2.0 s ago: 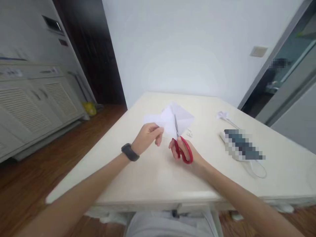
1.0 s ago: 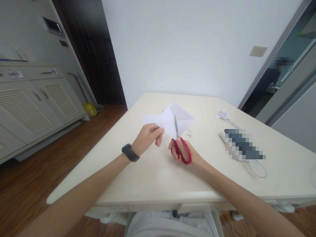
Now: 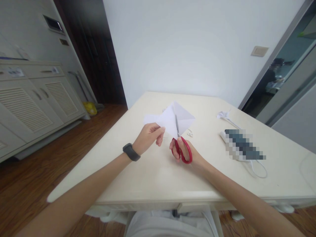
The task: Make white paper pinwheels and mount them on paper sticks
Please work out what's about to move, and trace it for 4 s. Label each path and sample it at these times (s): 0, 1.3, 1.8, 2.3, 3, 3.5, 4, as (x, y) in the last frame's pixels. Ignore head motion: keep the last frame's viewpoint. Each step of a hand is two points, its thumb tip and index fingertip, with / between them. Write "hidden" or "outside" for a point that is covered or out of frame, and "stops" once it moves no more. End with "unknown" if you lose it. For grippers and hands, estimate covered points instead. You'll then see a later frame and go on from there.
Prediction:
red-handled scissors: (180, 140) (176, 143) (180, 139) (191, 132) (191, 133) (192, 132) (189, 133)
creased white paper square: (176, 119) (169, 114) (159, 111) (170, 131) (171, 130) (175, 126) (171, 126)
left hand: (165, 128)/(161, 142) (159, 123)/(156, 134) (147, 117)/(142, 126) (155, 129)/(147, 134) (160, 124)/(155, 132) (178, 148)/(170, 155) (174, 137)/(167, 149)
right hand: (180, 138)/(172, 151) (183, 143)/(166, 156) (182, 136)/(171, 148) (191, 129)/(184, 142) (181, 138)/(180, 143) (183, 135)/(184, 141) (180, 137)/(182, 144)

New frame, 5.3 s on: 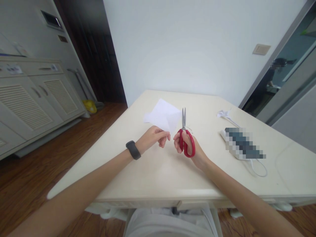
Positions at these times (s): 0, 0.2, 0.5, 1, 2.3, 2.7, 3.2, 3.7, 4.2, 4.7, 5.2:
red-handled scissors: (185, 133) (185, 132) (181, 136) (176, 141) stops
creased white paper square: (165, 116) (163, 114) (162, 113) (160, 111) (162, 111) stops
right hand: (184, 131)/(177, 142) (189, 129)/(177, 140) (187, 131)/(172, 144) (176, 139)/(166, 148) (176, 141)/(165, 150) (175, 141)/(164, 149) (176, 140)/(164, 149) (177, 141)/(165, 150) (174, 142)/(165, 151) (173, 144)/(166, 153) (173, 144)/(166, 152)

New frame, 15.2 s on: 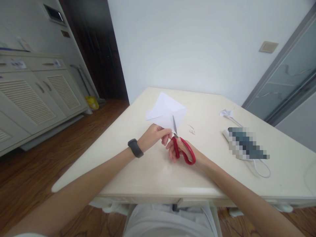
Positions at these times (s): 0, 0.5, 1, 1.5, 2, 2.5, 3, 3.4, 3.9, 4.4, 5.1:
creased white paper square: (167, 111) (167, 113) (168, 113) (167, 112) (167, 112) (167, 112) (167, 113) (167, 113) (168, 114) (167, 114) (166, 117)
left hand: (171, 131)/(170, 141) (170, 126)/(165, 141) (171, 128)/(166, 140) (171, 128)/(162, 139) (170, 129)/(163, 139) (170, 129)/(164, 141) (170, 129)/(164, 141) (171, 130)/(164, 141) (171, 130)/(164, 141) (171, 130)/(164, 141) (169, 127)/(166, 137)

